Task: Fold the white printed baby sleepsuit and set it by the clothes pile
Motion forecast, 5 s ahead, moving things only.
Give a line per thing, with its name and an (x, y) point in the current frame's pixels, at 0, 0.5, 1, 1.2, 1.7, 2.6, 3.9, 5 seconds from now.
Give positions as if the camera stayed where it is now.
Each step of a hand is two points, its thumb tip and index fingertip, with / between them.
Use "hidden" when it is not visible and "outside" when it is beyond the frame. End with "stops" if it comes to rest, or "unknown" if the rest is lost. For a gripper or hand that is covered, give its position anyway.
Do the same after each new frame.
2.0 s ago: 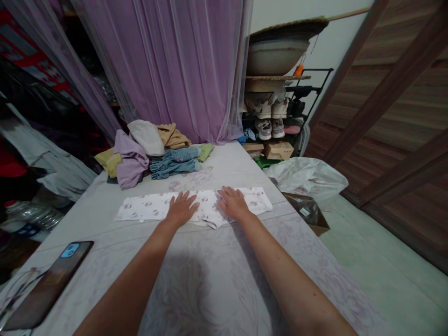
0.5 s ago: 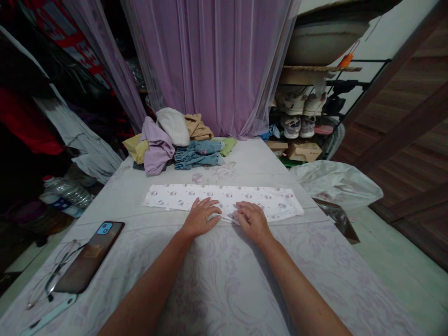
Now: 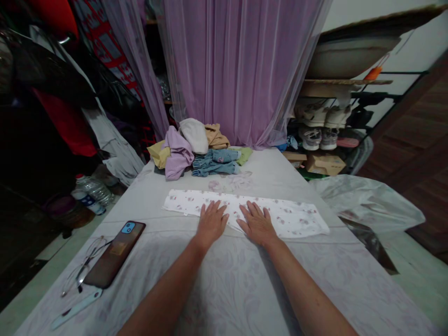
left hand: (224, 214)/(225, 207) (174, 196)/(167, 199) (175, 194)/(168, 202) (179, 192)/(171, 200) (174, 191)/(169, 187) (214, 205)/(212, 197) (185, 201)/(183, 190) (230, 224)/(231, 226)

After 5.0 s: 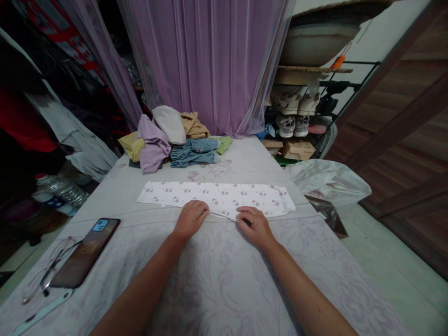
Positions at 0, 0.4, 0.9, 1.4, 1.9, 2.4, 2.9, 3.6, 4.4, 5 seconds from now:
left hand: (208, 212)/(208, 214) (207, 213)/(208, 215) (210, 216)/(213, 211) (212, 226)/(214, 211) (209, 220)/(206, 202) (209, 218)/(205, 202) (239, 226)/(238, 218) (240, 222)/(240, 219) (180, 198)/(175, 188) (145, 193)/(141, 193)
right hand: (239, 219)/(235, 221) (240, 223)/(235, 224) (236, 223)/(232, 216) (234, 233)/(228, 220) (253, 204)/(250, 195) (264, 197)/(264, 189) (279, 200)/(284, 198) (280, 192)/(286, 184) (250, 200)/(251, 189) (240, 215)/(238, 207)

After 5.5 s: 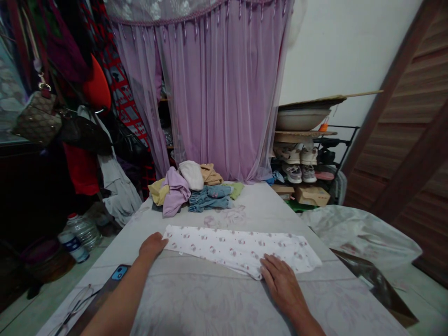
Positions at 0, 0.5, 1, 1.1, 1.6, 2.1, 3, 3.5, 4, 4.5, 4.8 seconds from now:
white printed baby sleepsuit: (235, 248) (234, 249) (237, 247) (237, 247) (236, 249) (236, 249) (242, 250) (244, 251) (245, 250) (245, 247) (246, 246)
left hand: (165, 239)/(162, 242) (169, 235)/(163, 239) (170, 232)/(171, 234) (169, 235)/(170, 235) (169, 235)/(168, 236) (172, 238)/(172, 237) (176, 242)/(177, 240) (174, 241)/(175, 234) (175, 241)/(176, 235) (173, 239)/(175, 232) (172, 239)/(170, 234)
right hand: (262, 269)/(259, 262) (262, 270)/(260, 262) (261, 273)/(256, 260) (259, 276)/(254, 265) (259, 278)/(254, 270) (257, 270)/(253, 264) (183, 229)/(182, 227) (182, 229)/(183, 230) (177, 230)/(174, 223) (179, 228)/(173, 223) (180, 224)/(178, 223)

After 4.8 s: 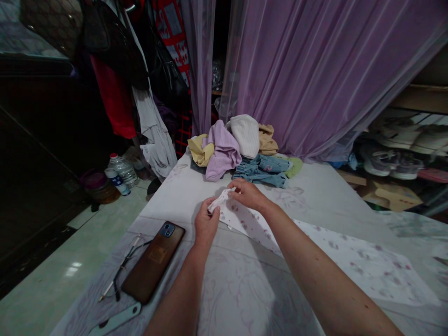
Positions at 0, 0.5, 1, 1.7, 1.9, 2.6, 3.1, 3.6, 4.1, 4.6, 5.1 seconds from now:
white printed baby sleepsuit: (308, 238) (304, 236) (295, 233) (290, 235) (289, 231) (288, 236) stops
left hand: (219, 208)/(215, 200) (211, 205)/(206, 201) (204, 203)/(202, 206) (208, 205)/(211, 203) (209, 210)/(216, 207) (208, 211)/(215, 206) (202, 211)/(211, 206) (207, 213)/(214, 207) (214, 211)/(215, 209) (212, 210)/(213, 206) (209, 210)/(213, 208)
right hand: (230, 194)/(226, 192) (224, 186)/(222, 185) (216, 186)/(216, 187) (225, 195)/(220, 190) (235, 199)/(232, 196) (235, 200)/(234, 196) (228, 224)/(226, 223) (232, 221)/(229, 223) (232, 222)/(229, 217) (236, 232)/(226, 228) (235, 225)/(232, 222)

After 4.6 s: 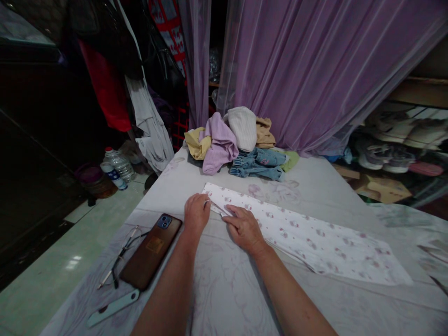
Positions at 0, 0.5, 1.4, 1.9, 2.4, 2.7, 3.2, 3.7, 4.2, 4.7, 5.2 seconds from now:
white printed baby sleepsuit: (283, 227) (283, 227) (281, 227) (281, 225) (281, 225) (281, 225) (289, 228) (293, 227) stops
left hand: (208, 202)/(210, 199) (205, 203)/(209, 201) (193, 202)/(200, 196) (206, 204)/(211, 197) (228, 213)/(231, 205) (228, 212)/(230, 203) (263, 241)/(268, 235) (282, 253)/(288, 247) (285, 256)/(289, 251) (295, 256)/(296, 255) (298, 255)/(300, 256)
right hand: (232, 223)/(222, 220) (231, 216)/(228, 214) (231, 218)/(227, 220) (230, 219)/(227, 220) (243, 227)/(238, 223) (280, 245)/(273, 240) (325, 263)/(316, 257) (315, 267)/(306, 258) (316, 268)/(309, 266) (316, 264)/(307, 261) (319, 265)/(308, 260)

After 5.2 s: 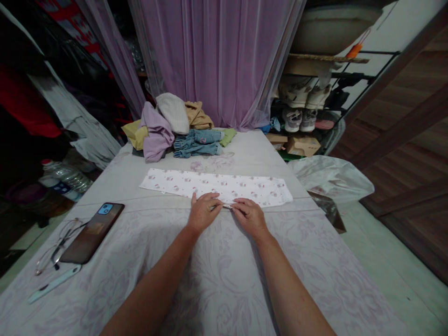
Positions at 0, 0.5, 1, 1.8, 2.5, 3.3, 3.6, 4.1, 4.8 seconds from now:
left hand: (220, 205)/(223, 206) (220, 210)/(225, 209) (224, 220)/(229, 212) (229, 223)/(233, 216) (215, 206)/(218, 207) (215, 208)/(220, 205) (230, 224)/(231, 207) (233, 221)/(234, 210) (236, 212)/(238, 211)
right hand: (235, 208)/(229, 207) (234, 212)/(230, 214) (241, 204)/(237, 203) (237, 210)/(233, 211) (237, 211)/(233, 213) (237, 211)/(234, 215) (237, 210)/(234, 210) (268, 197)/(267, 192) (286, 190)/(288, 186)

